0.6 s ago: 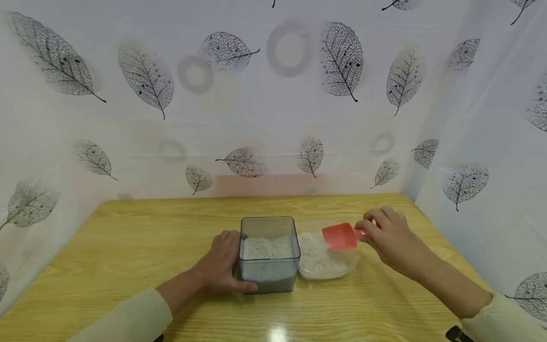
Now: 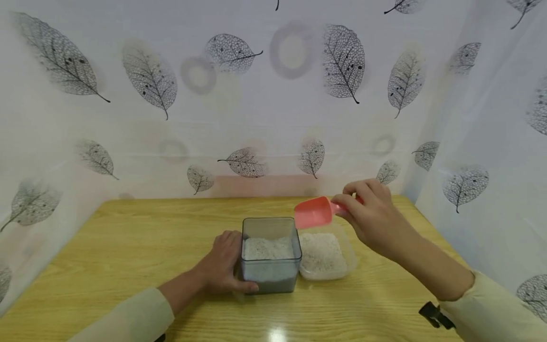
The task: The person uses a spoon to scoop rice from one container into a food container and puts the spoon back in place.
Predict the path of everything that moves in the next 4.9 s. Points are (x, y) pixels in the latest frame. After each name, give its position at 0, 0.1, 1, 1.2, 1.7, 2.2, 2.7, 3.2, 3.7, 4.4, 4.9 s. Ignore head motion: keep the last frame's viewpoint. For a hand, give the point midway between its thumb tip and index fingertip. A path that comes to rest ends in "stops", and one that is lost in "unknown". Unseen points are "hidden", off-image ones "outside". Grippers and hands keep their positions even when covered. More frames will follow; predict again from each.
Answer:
pink plastic scoop: (319, 212) (310, 214) (268, 242) (268, 243) (268, 246) (269, 246) (267, 242) (273, 233) (293, 221) (330, 216) (330, 227)
right hand: (335, 210) (325, 210) (278, 232) (276, 234) (278, 238) (279, 238) (276, 238) (286, 230) (308, 221) (345, 218) (343, 229)

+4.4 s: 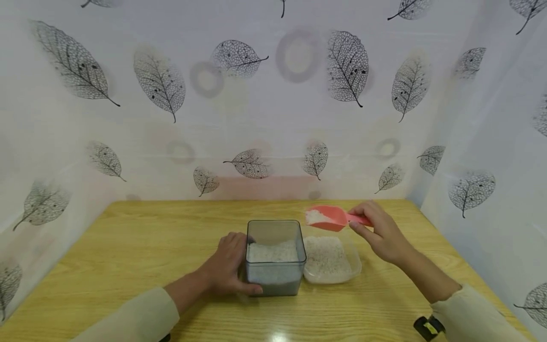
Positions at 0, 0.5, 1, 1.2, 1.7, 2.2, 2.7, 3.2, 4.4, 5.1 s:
pink plastic scoop: (334, 219) (334, 229) (331, 231) (330, 231) (327, 203) (287, 237) (275, 256) (274, 249) (302, 225) (349, 220)
right hand: (348, 221) (346, 231) (343, 232) (341, 231) (344, 207) (295, 231) (280, 255) (280, 250) (317, 225) (364, 222)

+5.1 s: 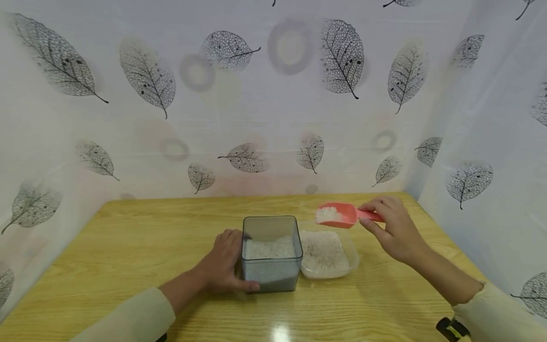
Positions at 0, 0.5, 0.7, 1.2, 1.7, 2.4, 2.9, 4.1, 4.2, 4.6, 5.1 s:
pink plastic scoop: (344, 215) (361, 220) (363, 222) (364, 223) (359, 221) (322, 214) (292, 234) (284, 251) (282, 251) (282, 249) (277, 247)
right hand: (359, 217) (374, 223) (375, 225) (377, 225) (372, 223) (339, 213) (297, 215) (297, 243) (296, 244) (291, 244) (289, 244)

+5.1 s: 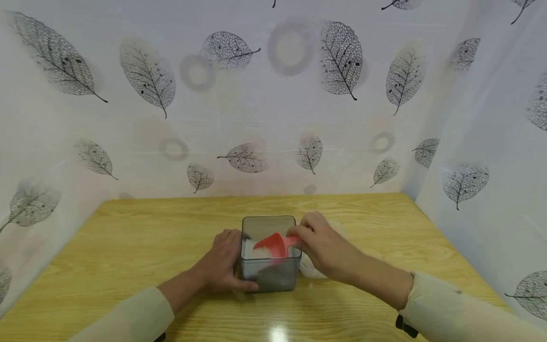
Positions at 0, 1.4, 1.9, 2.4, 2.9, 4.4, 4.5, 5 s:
pink plastic scoop: (276, 246) (335, 215) (336, 244) (336, 241) (322, 213) (267, 249) (268, 248) (274, 236)
right hand: (288, 243) (355, 216) (351, 240) (353, 238) (344, 210) (275, 247) (277, 244) (289, 237)

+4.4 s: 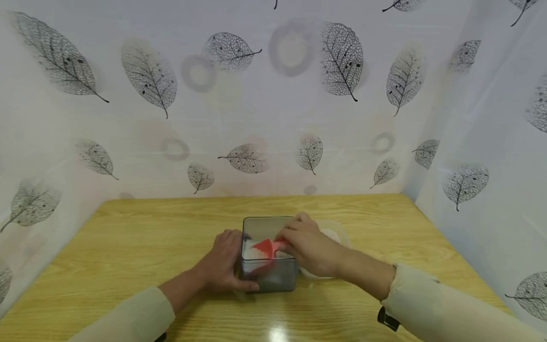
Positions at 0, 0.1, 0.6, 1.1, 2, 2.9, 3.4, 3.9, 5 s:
pink plastic scoop: (268, 249) (269, 248) (275, 236) (288, 230) (346, 235) (371, 243) (358, 231) (311, 223) (281, 252)
right hand: (276, 247) (277, 245) (290, 238) (307, 230) (365, 235) (390, 242) (378, 229) (327, 215) (282, 249)

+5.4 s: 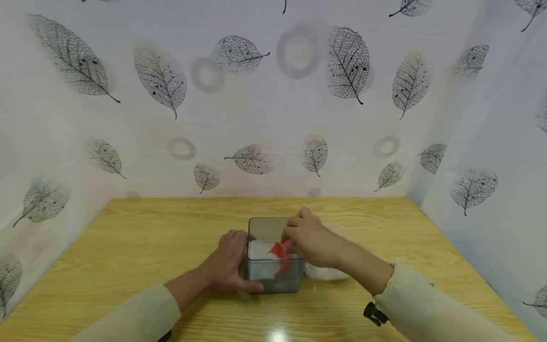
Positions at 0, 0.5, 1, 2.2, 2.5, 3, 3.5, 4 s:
pink plastic scoop: (281, 250) (278, 246) (277, 245) (285, 227) (302, 220) (338, 220) (347, 231) (349, 234)
right hand: (283, 248) (283, 245) (282, 242) (299, 225) (317, 218) (354, 219) (360, 230) (361, 233)

